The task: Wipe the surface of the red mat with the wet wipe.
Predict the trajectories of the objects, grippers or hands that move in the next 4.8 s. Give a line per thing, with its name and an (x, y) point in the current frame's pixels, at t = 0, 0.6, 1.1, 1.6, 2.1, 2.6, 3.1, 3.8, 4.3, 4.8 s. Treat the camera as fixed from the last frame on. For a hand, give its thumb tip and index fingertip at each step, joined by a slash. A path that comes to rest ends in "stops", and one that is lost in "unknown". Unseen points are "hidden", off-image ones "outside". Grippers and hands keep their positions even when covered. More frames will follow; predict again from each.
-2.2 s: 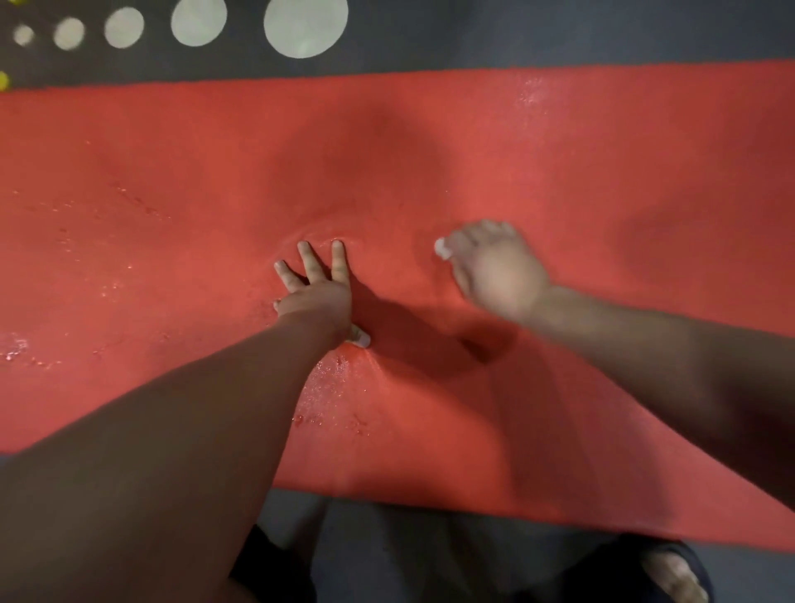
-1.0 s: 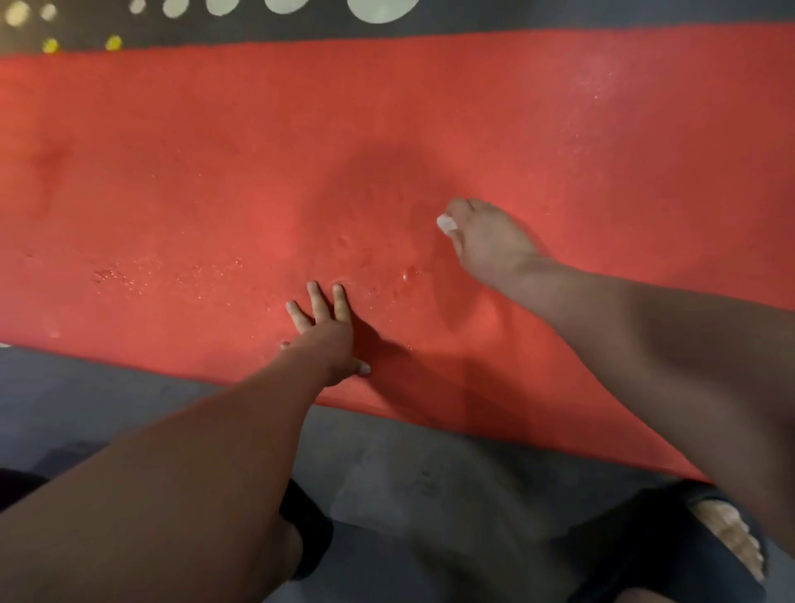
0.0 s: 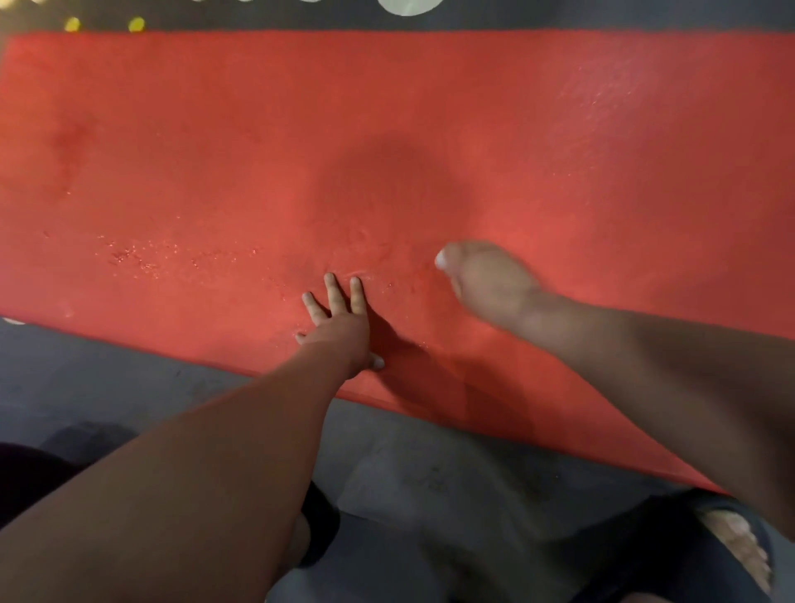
crumpled white wet wipe: (441, 260) (405, 327) (411, 378) (438, 352) (427, 377) (415, 341) (427, 371) (380, 406) (369, 386) (361, 355)
left hand: (379, 366)/(352, 281) (377, 367)/(352, 282) (379, 367)/(353, 283) (377, 365)/(350, 281) (343, 367)/(302, 297) stops
right hand: (449, 265)/(452, 264) (412, 330)/(409, 324) (417, 379)/(413, 371) (453, 355)/(450, 349) (437, 376)/(442, 372) (425, 340)/(430, 334) (445, 384)/(436, 372) (402, 406)/(396, 397) (390, 389)/(386, 380) (371, 353)/(367, 346)

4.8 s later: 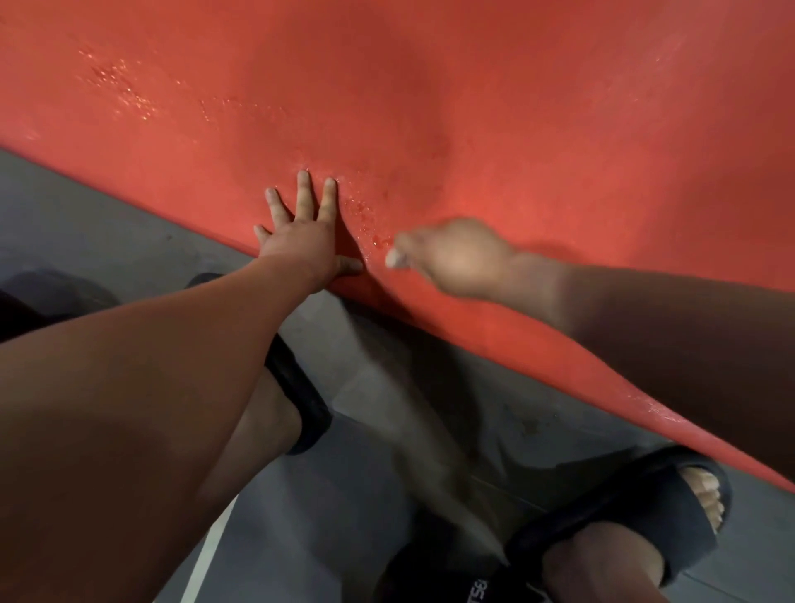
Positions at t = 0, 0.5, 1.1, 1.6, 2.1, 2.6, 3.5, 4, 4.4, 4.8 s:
crumpled white wet wipe: (394, 259) (394, 228) (467, 137) (484, 141) (469, 194) (480, 134) (453, 142) (482, 135) (534, 121) (614, 30)
left hand: (360, 265)/(328, 179) (359, 266)/(328, 179) (360, 266)/(329, 177) (362, 266)/(329, 176) (424, 213)/(395, 104) (394, 226)/(388, 106) (387, 227)/(387, 105) (399, 211)/(386, 114) (474, 134)/(446, 39) (476, 145)/(455, 22)
right hand: (408, 259)/(400, 251) (410, 229)/(403, 221) (487, 148)/(476, 139) (500, 147)/(502, 139) (475, 203)/(477, 193) (494, 155)/(489, 147) (472, 160)/(460, 154) (498, 154)/(486, 150) (545, 142)/(537, 137) (622, 39)/(622, 47)

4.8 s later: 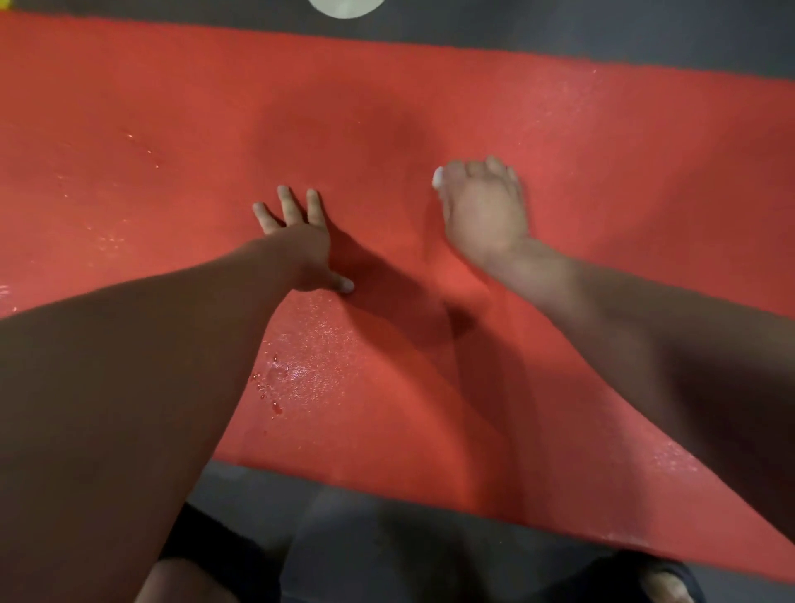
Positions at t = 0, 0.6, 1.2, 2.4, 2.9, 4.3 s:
crumpled white wet wipe: (439, 178) (372, 254) (363, 228) (339, 200) (366, 176) (429, 61)
right hand: (447, 185)/(453, 187) (390, 262)/(388, 259) (381, 235)/(378, 235) (356, 206)/(353, 205) (382, 181)/(380, 178) (441, 55)/(455, 56)

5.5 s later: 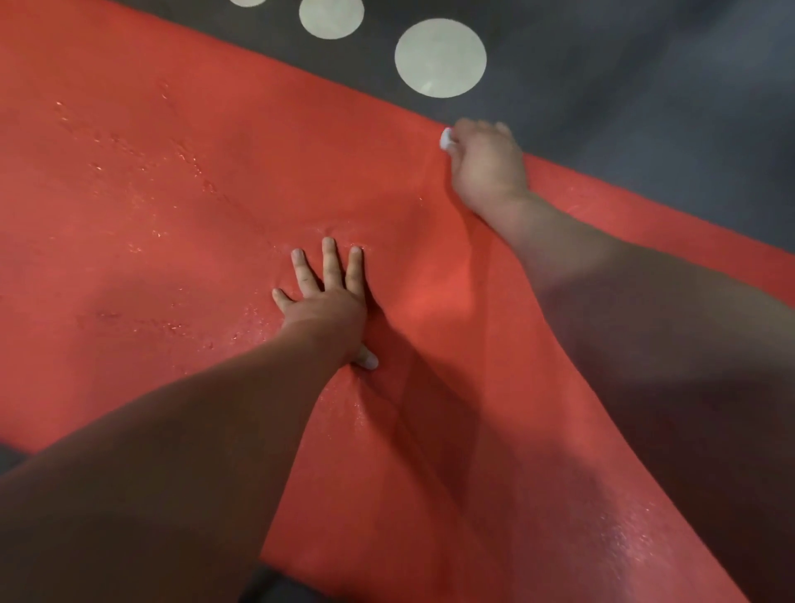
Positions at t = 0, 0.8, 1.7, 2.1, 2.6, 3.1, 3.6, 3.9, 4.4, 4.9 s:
crumpled white wet wipe: (446, 139) (433, 177) (363, 229) (384, 156) (384, 148) (334, 265) (368, 234) (336, 303) (368, 326) (373, 273)
left hand: (374, 368)/(351, 248) (372, 366)/(350, 246) (370, 368)/(340, 246) (372, 368)/(340, 245) (373, 368)/(341, 245) (272, 388)/(252, 272) stops
right hand: (456, 140)/(455, 148) (445, 181)/(446, 184) (380, 238)/(373, 241) (399, 166)/(394, 170) (400, 147)/(399, 150) (351, 269)/(345, 272) (379, 238)/(385, 235) (354, 315)/(348, 313) (384, 336)/(380, 330) (383, 279)/(388, 278)

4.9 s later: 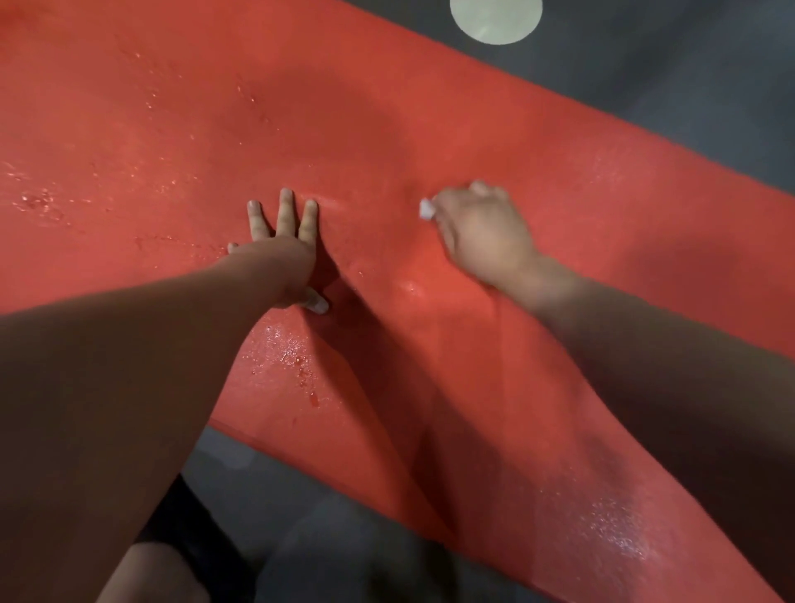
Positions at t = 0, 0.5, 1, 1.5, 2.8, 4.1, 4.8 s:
crumpled white wet wipe: (427, 209) (424, 183) (416, 172) (350, 213) (359, 286) (288, 334) (335, 254)
left hand: (322, 315)/(309, 205) (321, 315)/(310, 204) (321, 315)/(309, 202) (321, 314)/(309, 202) (227, 347)/(241, 309) (229, 372)/(255, 311) (224, 380)/(254, 311)
right hand: (437, 215)/(440, 216) (440, 190)/(436, 188) (431, 183)/(423, 180) (368, 227)/(356, 226) (374, 298)/(372, 282) (306, 350)/(300, 346) (358, 267)/(348, 258)

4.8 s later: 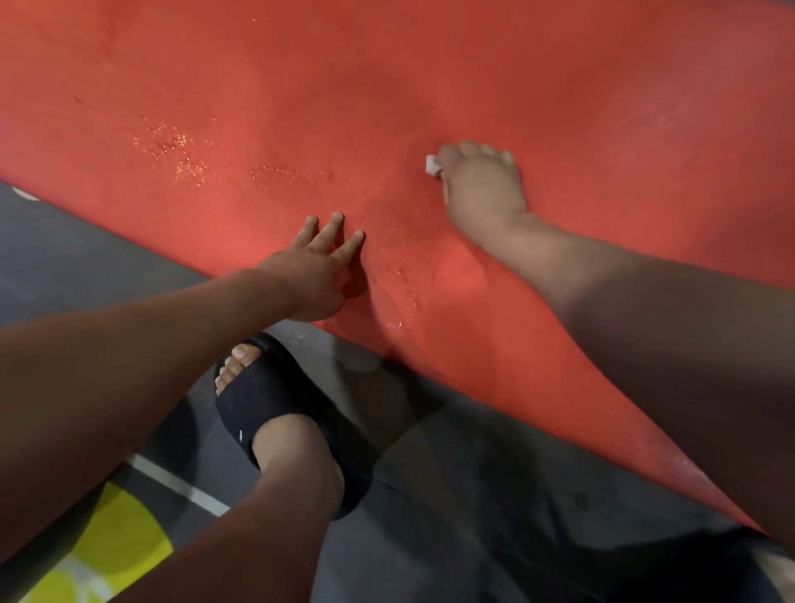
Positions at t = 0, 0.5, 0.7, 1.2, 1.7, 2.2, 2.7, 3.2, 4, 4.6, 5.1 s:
crumpled white wet wipe: (432, 164) (412, 233) (388, 307) (435, 257) (448, 280) (389, 350) (362, 354) (375, 254) (345, 287) (406, 194) (434, 129)
left hand: (338, 289)/(358, 227) (339, 295)/(351, 224) (339, 298)/(352, 227) (331, 295)/(352, 229) (333, 296)/(350, 229) (335, 300)/(346, 229) (326, 304)/(333, 232) (319, 306)/(326, 232) (295, 292)/(321, 234) (294, 269)/(312, 228) (320, 215)/(324, 184)
right hand: (455, 174)/(444, 167) (433, 254)/(419, 244) (414, 313)/(400, 308) (455, 269)/(442, 262) (464, 297)/(453, 288) (417, 370)/(394, 358) (383, 353)/(374, 349) (391, 259)/(380, 254) (362, 289)/(349, 288) (425, 201)/(413, 193) (450, 133)/(447, 127)

